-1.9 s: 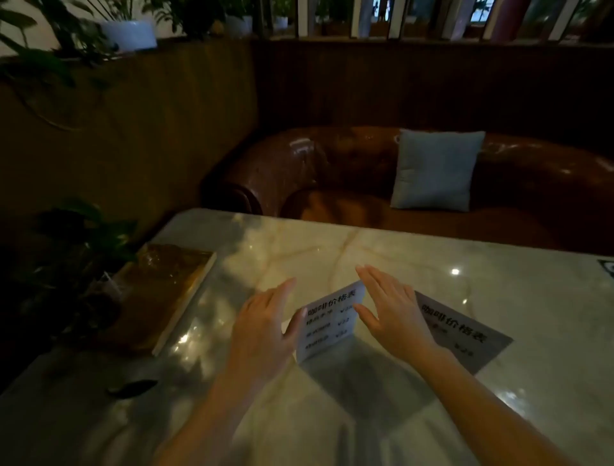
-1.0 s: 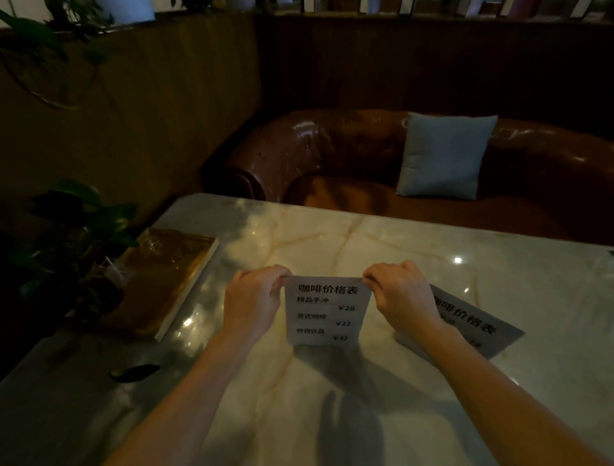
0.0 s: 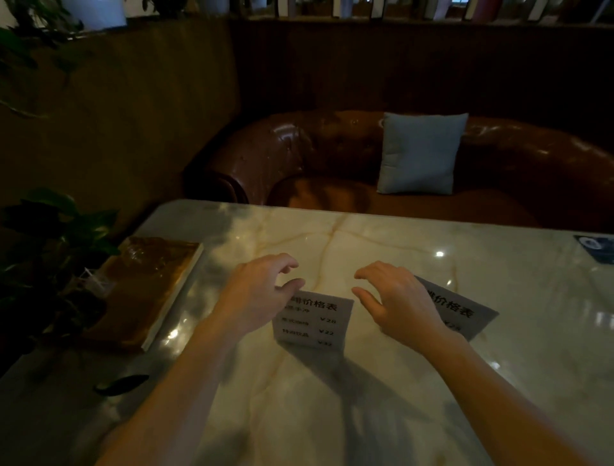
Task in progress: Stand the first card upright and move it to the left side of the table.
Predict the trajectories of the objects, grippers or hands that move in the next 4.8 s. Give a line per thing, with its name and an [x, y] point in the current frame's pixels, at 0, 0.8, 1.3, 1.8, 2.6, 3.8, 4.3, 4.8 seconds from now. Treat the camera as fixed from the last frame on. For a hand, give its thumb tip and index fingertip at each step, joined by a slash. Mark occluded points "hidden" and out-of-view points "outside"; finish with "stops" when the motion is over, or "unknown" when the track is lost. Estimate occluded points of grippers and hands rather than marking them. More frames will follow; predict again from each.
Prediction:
white price list card: [313, 320] [313, 320] [313, 320] [313, 320] [313, 320] [294, 305] [215, 292] [178, 299]
white price list card: [457, 311] [438, 320] [439, 327] [430, 355] [422, 360] stops
left hand: [303, 276]/[298, 260] [414, 280]/[423, 263] [399, 275]/[408, 281] [377, 318]/[396, 314] [383, 313]/[386, 309] [260, 281]/[263, 289] [194, 304]/[195, 302] [171, 326]/[165, 321]
right hand: [353, 289]/[353, 272] [481, 314]/[483, 302] [495, 311]/[492, 317] [497, 339]/[485, 341] [468, 336]/[472, 324] [340, 274]/[336, 276] [251, 258]/[254, 258] [202, 259]/[202, 256]

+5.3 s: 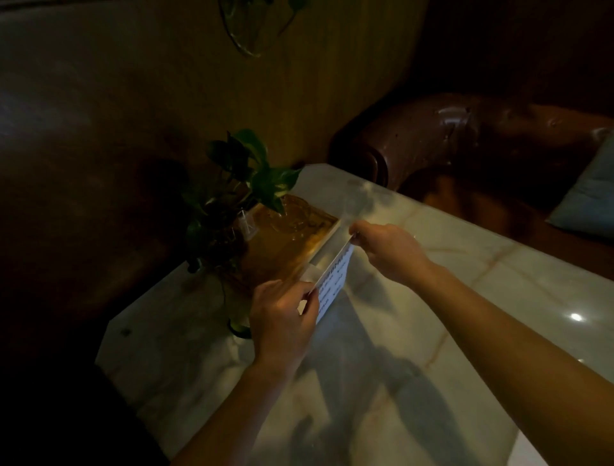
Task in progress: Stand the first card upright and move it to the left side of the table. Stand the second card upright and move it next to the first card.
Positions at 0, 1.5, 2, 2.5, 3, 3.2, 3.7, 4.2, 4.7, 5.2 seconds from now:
white price list card: outside outside outside outside [587, 434] [530, 380] [435, 274] [399, 234] [389, 221] [385, 219]
left hand: [316, 303]/[313, 295] [567, 376]/[551, 312] outside outside [548, 396]/[542, 402] [490, 351]/[492, 359] [415, 264]/[413, 265] [387, 224]/[386, 223] [386, 220]/[378, 220] [382, 218]/[379, 219]
right hand: [353, 240]/[351, 231] outside outside outside outside outside/[613, 362] [480, 238]/[475, 237] [431, 195]/[423, 196] [406, 192]/[401, 185] [394, 186]/[394, 180]

